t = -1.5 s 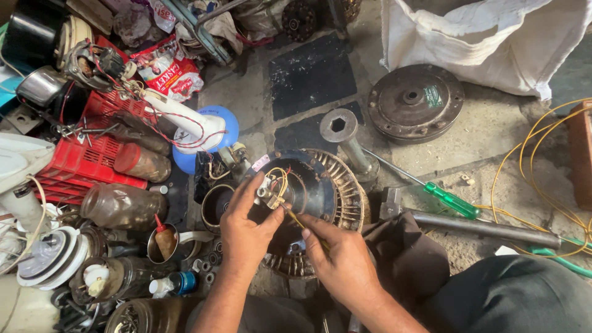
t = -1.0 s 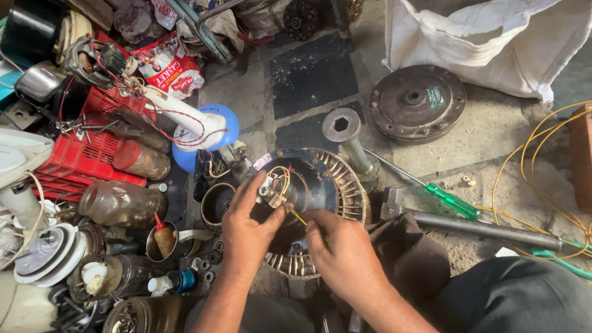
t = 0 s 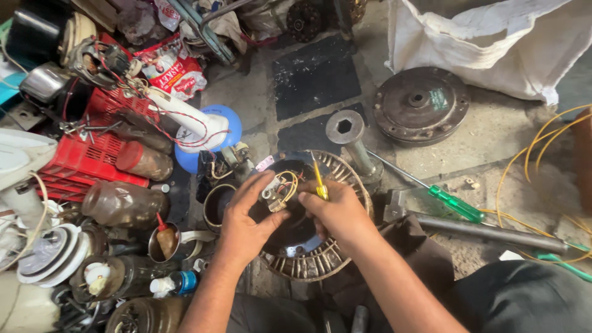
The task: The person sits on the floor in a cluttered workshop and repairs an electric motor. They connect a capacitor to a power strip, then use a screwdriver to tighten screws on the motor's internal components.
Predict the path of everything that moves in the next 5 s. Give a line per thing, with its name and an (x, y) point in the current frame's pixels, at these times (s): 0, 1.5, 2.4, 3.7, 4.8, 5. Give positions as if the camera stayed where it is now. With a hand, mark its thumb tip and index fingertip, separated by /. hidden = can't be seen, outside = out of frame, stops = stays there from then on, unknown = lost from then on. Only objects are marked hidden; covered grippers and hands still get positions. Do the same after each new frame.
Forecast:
small yellow screwdriver: (319, 183) (302, 184) (297, 185) (304, 183) (295, 184) (296, 186)
left hand: (285, 214)/(271, 173) (283, 217)/(271, 173) (282, 219)/(273, 174) (275, 224)/(260, 205) (272, 216)/(261, 179) (273, 216)/(270, 169)
right hand: (303, 196)/(301, 191) (288, 194)/(292, 204) (288, 200)/(290, 202) (294, 200)/(299, 207) (286, 199)/(290, 204) (285, 198)/(291, 206)

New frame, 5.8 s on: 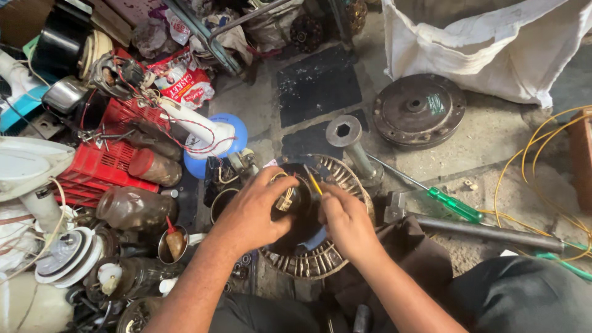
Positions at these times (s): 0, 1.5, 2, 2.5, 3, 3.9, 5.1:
small yellow screwdriver: (316, 186) (315, 233) (316, 232) (312, 225) (306, 221) stops
left hand: (289, 219)/(294, 180) (301, 212)/(294, 183) (300, 213)/(295, 184) (298, 213)/(295, 185) (301, 213)/(294, 184) (298, 212)/(294, 185) (293, 215)/(295, 187)
right hand: (320, 198)/(315, 197) (312, 239)/(304, 214) (312, 239)/(306, 217) (314, 237)/(308, 215) (315, 241)/(303, 216) (312, 229)/(305, 214) (309, 225)/(305, 214)

